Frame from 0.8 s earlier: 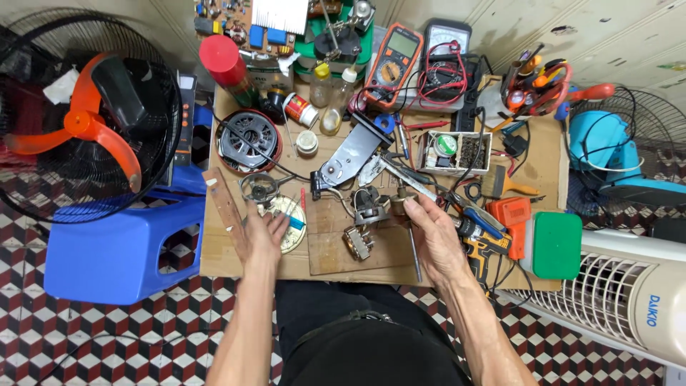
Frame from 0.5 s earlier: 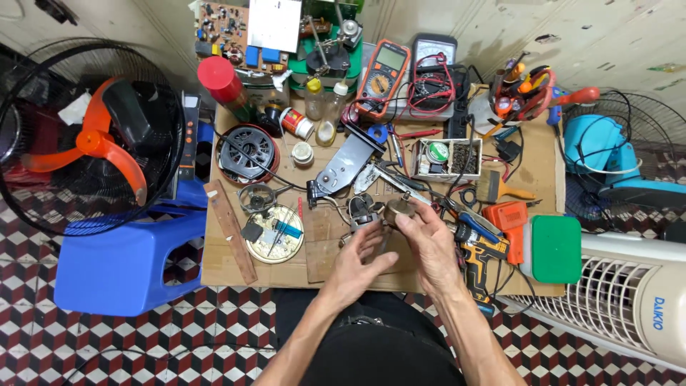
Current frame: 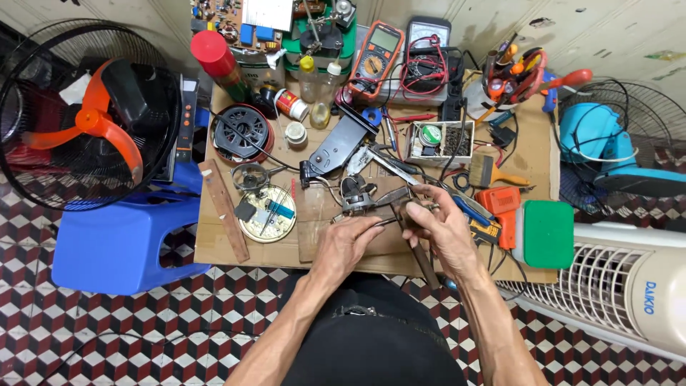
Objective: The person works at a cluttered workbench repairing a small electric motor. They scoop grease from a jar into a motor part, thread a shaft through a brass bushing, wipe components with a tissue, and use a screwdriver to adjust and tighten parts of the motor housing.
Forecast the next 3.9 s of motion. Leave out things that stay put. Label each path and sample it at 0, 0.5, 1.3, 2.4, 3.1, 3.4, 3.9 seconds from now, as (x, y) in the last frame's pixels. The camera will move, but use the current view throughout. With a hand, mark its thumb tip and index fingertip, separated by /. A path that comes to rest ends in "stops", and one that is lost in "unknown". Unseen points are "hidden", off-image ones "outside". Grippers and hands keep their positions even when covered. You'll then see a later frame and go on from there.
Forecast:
motor rotor with steel shaft: (408, 214) (475, 211) (438, 184) (478, 179) (484, 172) (492, 169) (500, 170)
left hand: (378, 230)/(379, 218) (406, 267)/(392, 239) (414, 223)/(400, 232) (412, 225)/(401, 232) (418, 187)/(404, 167) (374, 174)/(376, 172) (381, 167)/(377, 166)
right hand: (414, 206)/(413, 190) (456, 202)/(467, 196) (422, 180)/(434, 172) (468, 167)/(475, 167) (477, 161)/(482, 162) (486, 157)/(488, 159) (506, 156)/(499, 161)

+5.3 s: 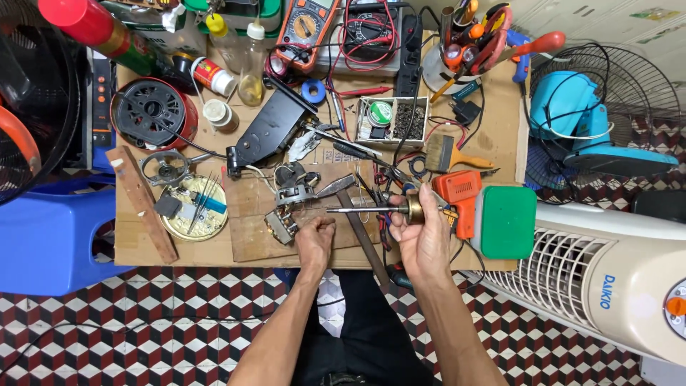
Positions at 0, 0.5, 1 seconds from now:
motor rotor with steel shaft: (412, 209) (408, 212) (394, 209)
left hand: (333, 224)/(330, 220) (328, 221)/(327, 215) (316, 226)/(315, 216)
right hand: (430, 187)/(413, 193) (425, 191)/(408, 196) (377, 199)/(386, 193)

